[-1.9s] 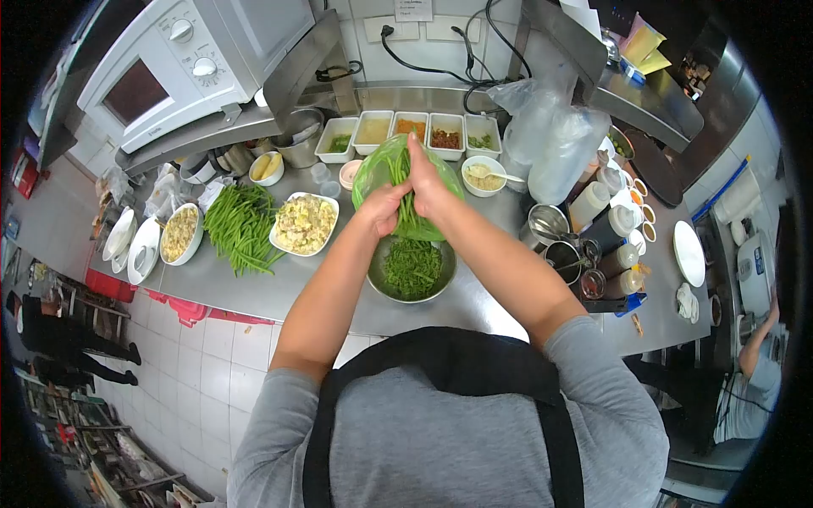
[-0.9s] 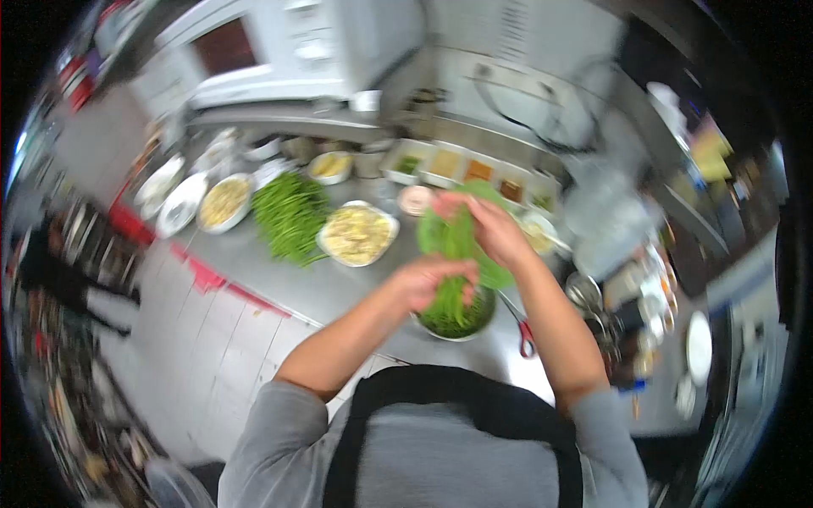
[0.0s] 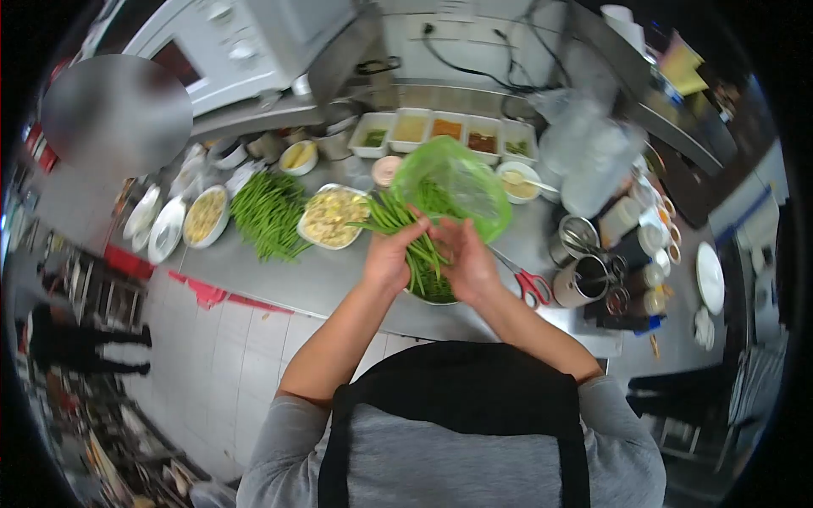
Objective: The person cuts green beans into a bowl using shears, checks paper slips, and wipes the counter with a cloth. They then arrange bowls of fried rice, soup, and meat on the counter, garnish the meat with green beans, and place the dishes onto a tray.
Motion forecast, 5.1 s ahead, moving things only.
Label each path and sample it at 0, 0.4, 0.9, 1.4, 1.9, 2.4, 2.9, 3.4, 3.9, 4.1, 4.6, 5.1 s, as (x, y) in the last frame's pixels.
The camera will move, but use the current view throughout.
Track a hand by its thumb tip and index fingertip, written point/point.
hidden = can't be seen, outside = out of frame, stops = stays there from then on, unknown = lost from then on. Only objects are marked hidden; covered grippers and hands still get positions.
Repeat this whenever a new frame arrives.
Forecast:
bunch of green beans: (406, 239) (453, 224) (458, 218) (464, 242) (478, 305) (464, 248) (478, 257) (466, 235) (460, 236) (453, 231) (467, 246) (448, 230)
left hand: (425, 227)/(421, 220) (469, 225)/(468, 211) (468, 240)/(470, 226) (466, 228)/(470, 229) (489, 307)/(497, 293) (509, 255)/(501, 241) (510, 262)/(506, 237) (488, 247)/(474, 216) (475, 240)/(465, 217) (469, 238)/(457, 215) (474, 243)/(474, 230) (466, 223)/(459, 218)
right hand: (467, 222)/(436, 225) (487, 225)/(479, 215) (469, 235)/(474, 224) (485, 240)/(488, 242) (501, 239)/(468, 235) (500, 245)/(473, 234) (499, 236)/(480, 221) (474, 240)/(454, 230) (468, 233)/(453, 221) (464, 230)/(448, 220) (459, 242)/(443, 237) (471, 235)/(456, 231)

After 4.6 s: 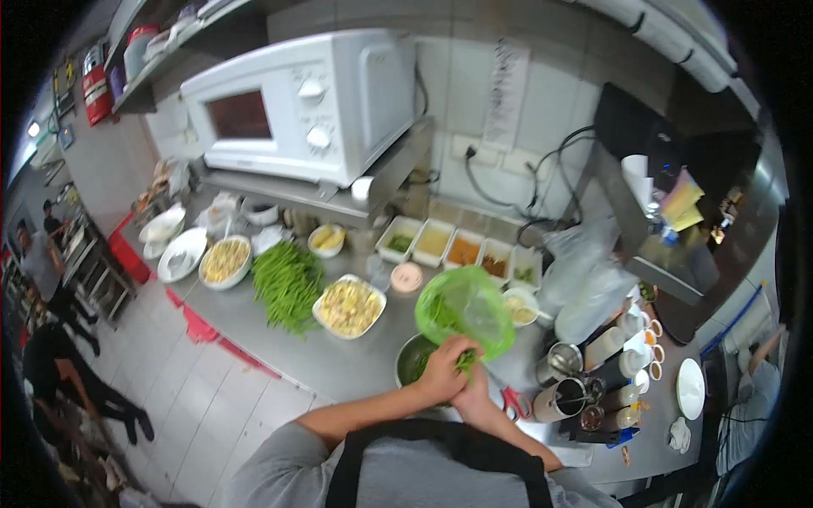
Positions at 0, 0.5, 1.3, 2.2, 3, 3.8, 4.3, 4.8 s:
bunch of green beans: (466, 362) (453, 345) (419, 323) (455, 345) (469, 378) (428, 377) (415, 379) (410, 375)
red-handled kitchen shears: (508, 395) (508, 395) (508, 395) (508, 395) (508, 395) (505, 391) (509, 426) (471, 422)
left hand: (474, 361)/(476, 351) (471, 344)/(465, 339) (432, 309)/(427, 309) (475, 350)/(467, 342) (440, 400)/(459, 335) (439, 376)/(444, 373) (426, 373)/(434, 376) (424, 377)/(422, 380)
right hand: (459, 356)/(445, 349) (471, 352)/(459, 347) (470, 332)/(446, 324) (473, 333)/(448, 325) (480, 342)/(472, 349) (507, 413)/(514, 405) (511, 444)/(516, 436) (469, 445)/(475, 439)

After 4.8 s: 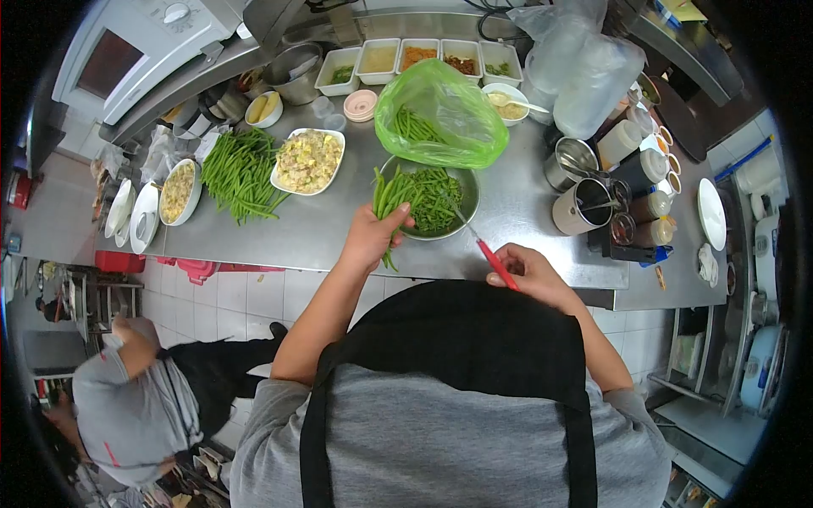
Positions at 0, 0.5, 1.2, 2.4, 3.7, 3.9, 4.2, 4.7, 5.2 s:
bunch of green beans: (390, 208) (401, 206) (408, 199) (366, 200) (382, 201) (388, 203) (391, 203) (396, 197) (406, 202)
red-handled kitchen shears: (484, 248) (463, 241) (464, 232) (481, 222) (462, 229) (462, 229) (463, 231) (466, 237) (477, 233)
left hand: (407, 205)/(408, 210) (414, 205)/(413, 212) (416, 208)/(415, 209) (387, 203)/(383, 193) (405, 204)/(400, 196) (412, 206)/(408, 199) (414, 211)/(406, 202) (416, 214)/(405, 198) (427, 221)/(425, 210)
right hand: (488, 280)/(495, 270) (471, 264)/(479, 272) (471, 253)/(482, 261) (496, 247)/(512, 239) (477, 260)/(488, 255) (474, 258)/(484, 256) (474, 258)/(485, 258) (480, 263)/(495, 263) (496, 255)/(504, 260)

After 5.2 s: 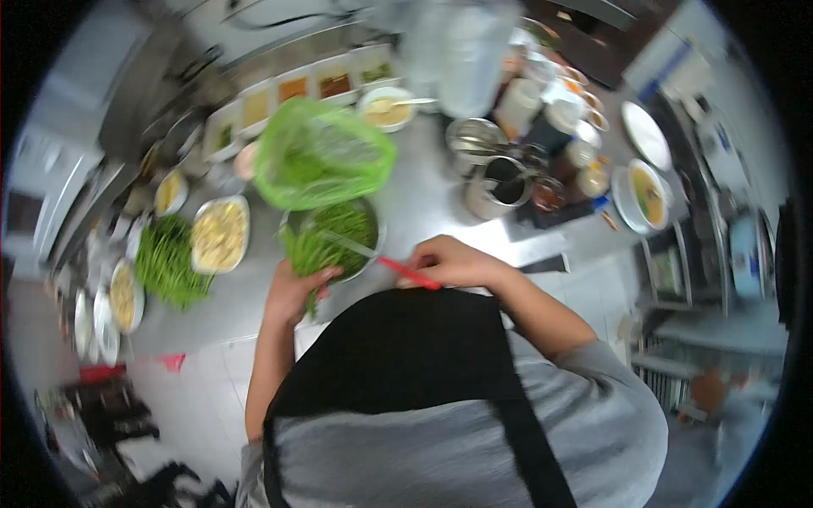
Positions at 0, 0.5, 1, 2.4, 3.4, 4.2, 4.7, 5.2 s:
bunch of green beans: (306, 257) (319, 260) (316, 262) (321, 250) (332, 251) stops
right hand: (406, 282)/(421, 279) (399, 285)/(412, 281) (396, 289)/(408, 285) (404, 293)/(417, 285) (405, 284)/(418, 278) (396, 295)/(409, 288) (395, 293)/(408, 286) (402, 282)/(416, 275)

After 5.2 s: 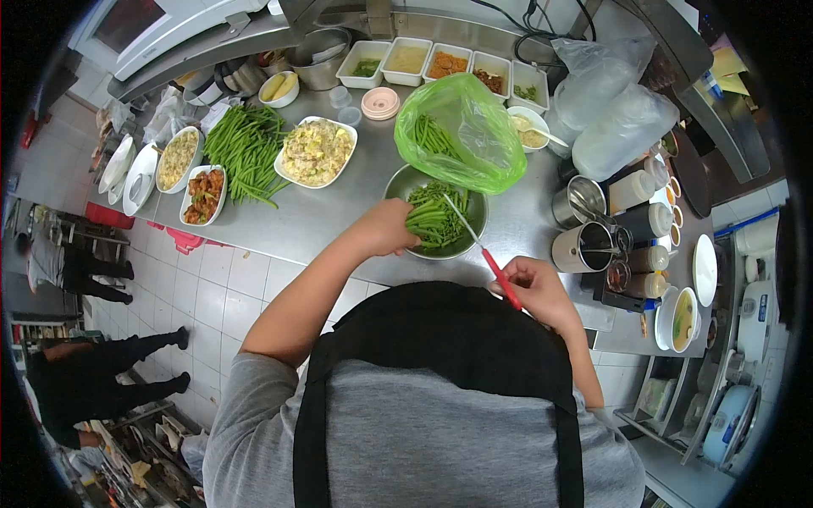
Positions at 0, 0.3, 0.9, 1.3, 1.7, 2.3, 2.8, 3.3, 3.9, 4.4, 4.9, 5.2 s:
bunch of green beans: (428, 221) (428, 220) (339, 222) (366, 200) (361, 203) (354, 212) stops
red-handled kitchen shears: (486, 254) (485, 248) (533, 270) (514, 249) (515, 245) (520, 249) (519, 249) (518, 247) (522, 253) stops
square white bowl of meat: (203, 196) (203, 196) (203, 196) (203, 196) (203, 196) (203, 196) (203, 196) (203, 196) (193, 205) (307, 235) (523, 227) (539, 213)
metal tongs: (586, 206) (586, 206) (586, 206) (586, 206) (586, 206) (586, 206) (586, 206) (586, 206) (586, 206) (585, 199) (635, 199) (587, 239)
left hand: (417, 242)/(412, 232) (416, 241)/(410, 232) (335, 236)/(332, 213) (369, 218)/(359, 186) (368, 224)/(347, 182) (266, 218)/(251, 220) (202, 217)/(223, 210) (201, 229)/(204, 229) (189, 227)/(191, 220) (277, 278)/(272, 246) (501, 260)/(473, 223) (518, 241)/(493, 206)
right hand: (491, 286)/(503, 286) (494, 281)/(506, 283) (540, 301)/(552, 296) (524, 273)/(531, 270) (531, 270)/(536, 268) (541, 276)/(548, 272) (539, 276)/(542, 275) (507, 271)/(509, 269) (618, 250)/(617, 244) (601, 216)/(605, 205) (652, 217)/(653, 202) (613, 258)/(617, 244)

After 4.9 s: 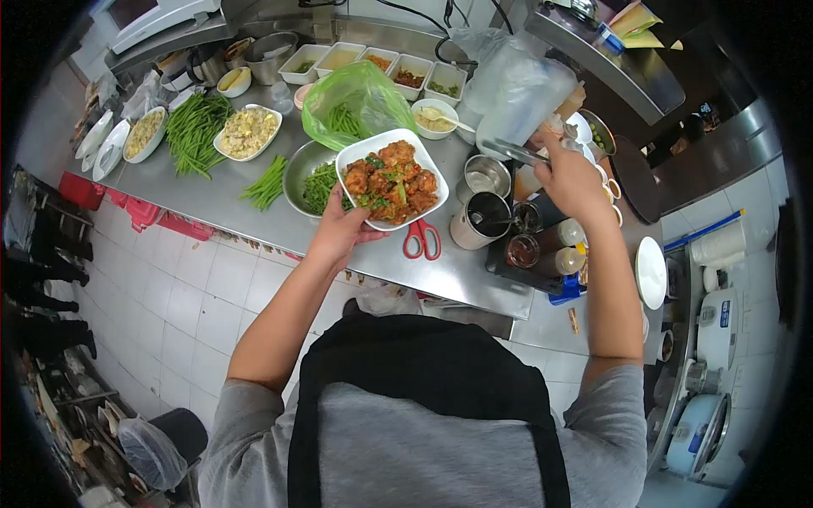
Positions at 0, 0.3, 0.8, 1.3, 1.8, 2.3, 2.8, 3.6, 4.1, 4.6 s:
square white bowl of meat: (391, 180) (412, 171) (407, 154) (413, 155) (414, 157) (409, 155) (401, 151) (401, 151) (400, 143) (406, 153)
metal tongs: (516, 152) (442, 177) (434, 155) (460, 135) (457, 126) (424, 133) (401, 133) (466, 61) (444, 160) (457, 115)
left hand: (368, 210)/(350, 182) (390, 196)/(374, 169) (383, 181)/(370, 153) (385, 179)/(377, 152) (383, 180)/(377, 151) (384, 183)/(371, 150) (382, 180)/(367, 148) (377, 173)/(366, 151) (380, 168)/(364, 147) (379, 172)/(372, 152)
right hand: (534, 165)/(537, 153) (469, 191)/(474, 178) (456, 159)/(456, 149) (479, 143)/(478, 132) (477, 138)/(479, 130) (447, 139)/(452, 133) (423, 138)/(427, 131) (484, 71)/(485, 57) (457, 166)/(464, 159) (473, 111)/(480, 106)

